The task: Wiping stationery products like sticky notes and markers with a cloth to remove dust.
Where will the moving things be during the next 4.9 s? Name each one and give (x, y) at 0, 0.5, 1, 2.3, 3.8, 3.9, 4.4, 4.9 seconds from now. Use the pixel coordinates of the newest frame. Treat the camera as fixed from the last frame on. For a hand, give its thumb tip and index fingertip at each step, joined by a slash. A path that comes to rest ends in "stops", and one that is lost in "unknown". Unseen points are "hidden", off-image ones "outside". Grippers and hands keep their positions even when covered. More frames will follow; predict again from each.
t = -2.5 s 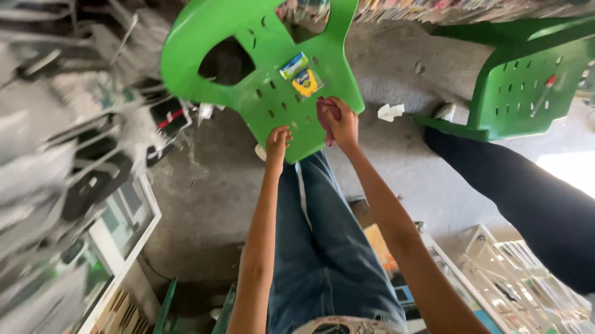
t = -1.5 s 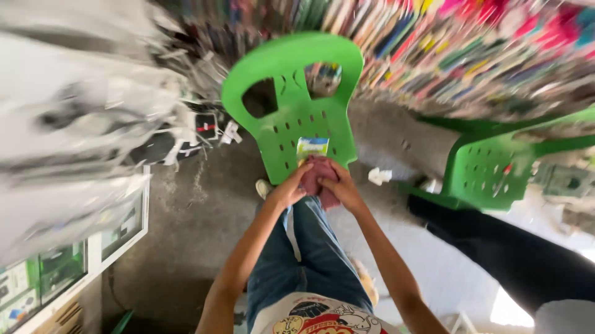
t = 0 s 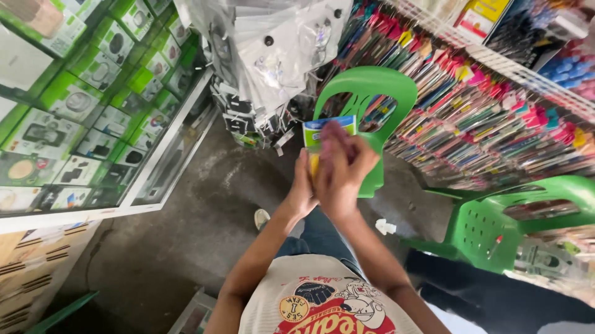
pink cloth: (333, 144) (344, 158) (385, 118) (347, 99) (357, 161) (373, 143) (391, 143) (356, 148)
yellow sticky notes pack: (324, 139) (345, 126) (346, 148) (317, 134) (349, 135) (344, 152) (341, 146) (313, 135)
left hand: (299, 148)/(334, 142) (319, 148)/(352, 133) (335, 151)/(355, 134) (303, 140)/(328, 120) (325, 137)/(360, 133) (347, 151)/(362, 137) (352, 146)/(352, 129) (340, 141)/(335, 124)
right hand: (326, 160)/(329, 139) (344, 171)/(341, 161) (371, 146)/(369, 135) (334, 123)/(330, 105) (355, 162)/(356, 146) (363, 148)/(365, 132) (407, 113)/(387, 95) (374, 125)/(371, 114)

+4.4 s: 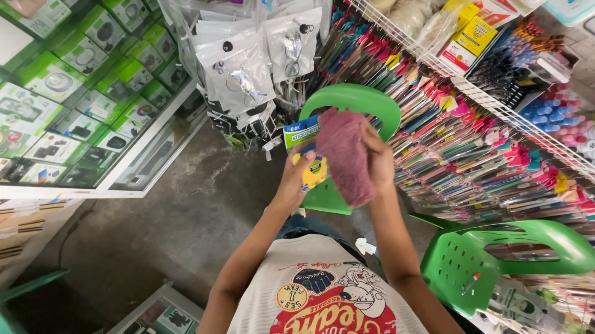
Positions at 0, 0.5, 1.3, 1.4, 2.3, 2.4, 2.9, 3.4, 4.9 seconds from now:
pink cloth: (344, 154) (315, 155) (312, 125) (294, 141) (303, 126) (325, 117) (302, 124) (267, 161) (245, 156)
yellow sticky notes pack: (306, 153) (278, 138) (291, 139) (283, 123) (296, 154) (300, 146) (281, 136) (267, 120) (265, 121)
left hand: (312, 153)/(317, 138) (299, 146)/(298, 130) (279, 136)/(309, 128) (275, 135)/(305, 126) (282, 142)/(309, 132) (286, 140)/(315, 134) (274, 136)/(305, 132) (239, 131)/(284, 122) (241, 153)/(260, 132)
right hand: (360, 128)/(345, 109) (334, 137)/(335, 126) (306, 127)/(312, 112) (297, 144)/(298, 123) (301, 145)/(304, 129) (309, 136)/(315, 121) (297, 141)/(304, 125) (271, 170)/(268, 155) (249, 180)/(241, 151)

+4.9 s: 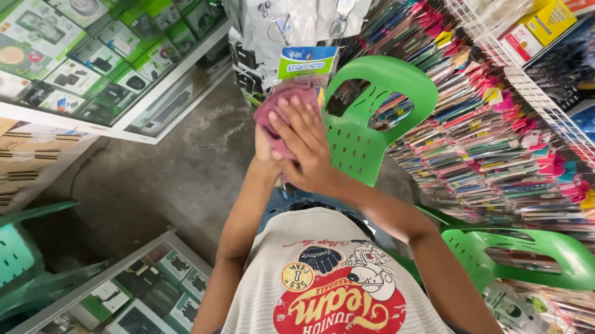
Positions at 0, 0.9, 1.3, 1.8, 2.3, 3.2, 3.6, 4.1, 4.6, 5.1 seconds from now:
pink cloth: (284, 111) (285, 91) (290, 98) (315, 65) (272, 124) (292, 112) (310, 116) (313, 144) (301, 137) (310, 102)
yellow sticky notes pack: (307, 76) (276, 106) (279, 113) (298, 103) (278, 78) (276, 123) (291, 118) (307, 121) (301, 89) (298, 122)
left hand: (274, 108)/(298, 88) (279, 103)/(298, 82) (271, 87)/(296, 71) (291, 106)/(318, 90) (239, 92)/(291, 83) (263, 113)/(297, 89) (311, 133)/(315, 106) (297, 96)/(268, 72) (281, 105)/(306, 95) (290, 112)/(309, 103)
right hand: (284, 139)/(281, 105) (289, 107)/(280, 78) (293, 119)/(279, 91) (311, 98)/(310, 57) (275, 143)/(267, 110) (289, 127)/(278, 89) (307, 125)/(307, 90) (315, 133)/(312, 101) (305, 133)/(304, 97) (308, 101)/(312, 62)

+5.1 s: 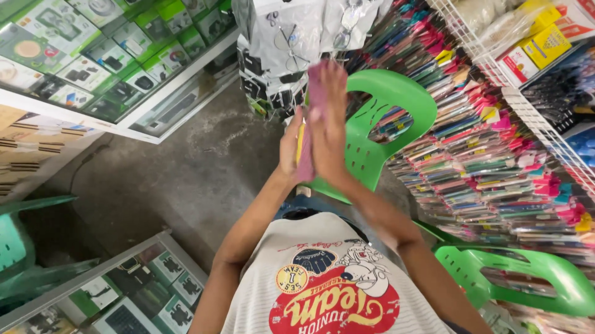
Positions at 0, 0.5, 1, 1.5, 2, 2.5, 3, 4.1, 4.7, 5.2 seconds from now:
pink cloth: (313, 116) (293, 163) (317, 126) (314, 118) (296, 163) (334, 131) (322, 116) (280, 149) (322, 113) (347, 166)
yellow sticky notes pack: (301, 135) (299, 104) (308, 141) (305, 141) (310, 108) (336, 121) (310, 123) (309, 119) (313, 140) (315, 154)
left hand: (294, 124)/(313, 117) (285, 110)/(309, 114) (295, 122)/(317, 122) (299, 124)/(319, 117) (295, 124)/(311, 110) (322, 139)/(329, 86) (303, 109)/(297, 98) (293, 127)/(320, 117) (314, 137)/(328, 124) (309, 157)/(315, 150)
right hand: (312, 115)/(317, 79) (303, 149)/(309, 118) (316, 121)/(318, 92) (313, 120)/(310, 95) (301, 160)/(317, 121) (332, 127)/(339, 105) (326, 109)/(322, 98) (299, 155)/(299, 125) (330, 113)/(333, 94) (352, 142)/(344, 130)

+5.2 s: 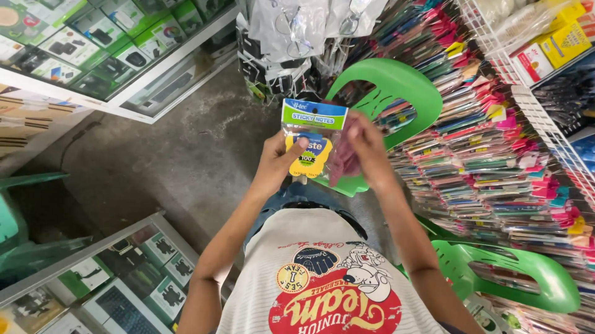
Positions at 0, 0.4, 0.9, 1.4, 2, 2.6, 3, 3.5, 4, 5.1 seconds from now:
pink cloth: (345, 153) (336, 132) outside hidden hidden hidden outside hidden hidden hidden
yellow sticky notes pack: (311, 139) (314, 105) outside hidden hidden hidden hidden hidden hidden hidden
rotating wire display rack: (302, 32) (302, 32) (302, 32) (302, 32) (302, 32) outside outside outside outside outside
left hand: (305, 142)/(312, 135) (303, 117)/(290, 86) unknown
right hand: (352, 128)/(343, 114) (322, 117)/(323, 99) unknown

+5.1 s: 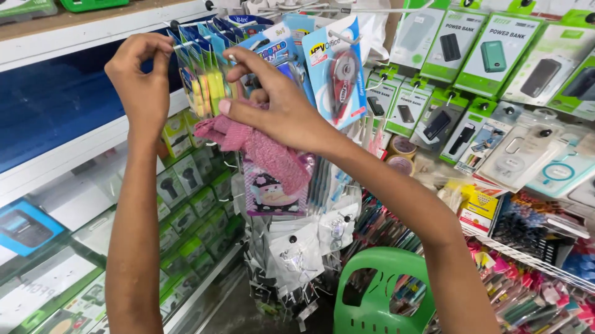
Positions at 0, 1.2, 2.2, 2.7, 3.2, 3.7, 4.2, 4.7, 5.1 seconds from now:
pink cloth: (256, 148) (367, 151) (317, 148) (317, 152) (330, 171) (319, 176) (303, 140) (364, 256) outside
whiteboard marker packs: (281, 61) (288, 101) (245, 92) (241, 94) (237, 117) (238, 113) (182, 128) (261, 190) (367, 311)
left hand: (161, 50)/(167, 46) (290, 111)/(290, 98) (207, 85)/(233, 58) (210, 81)/(242, 61) (208, 124)/(238, 93) (210, 143)/(231, 99) (138, 160)/(188, 151) (226, 226)/(254, 160) (362, 332)/(361, 294)
right hand: (225, 110)/(226, 50) (316, 120)/(319, 91) (282, 99)/(297, 51) (281, 104)/(291, 83) (284, 133)/(287, 100) (281, 134)/(280, 100) (270, 94)/(286, 62) (358, 204)/(343, 184) outside/(393, 317)

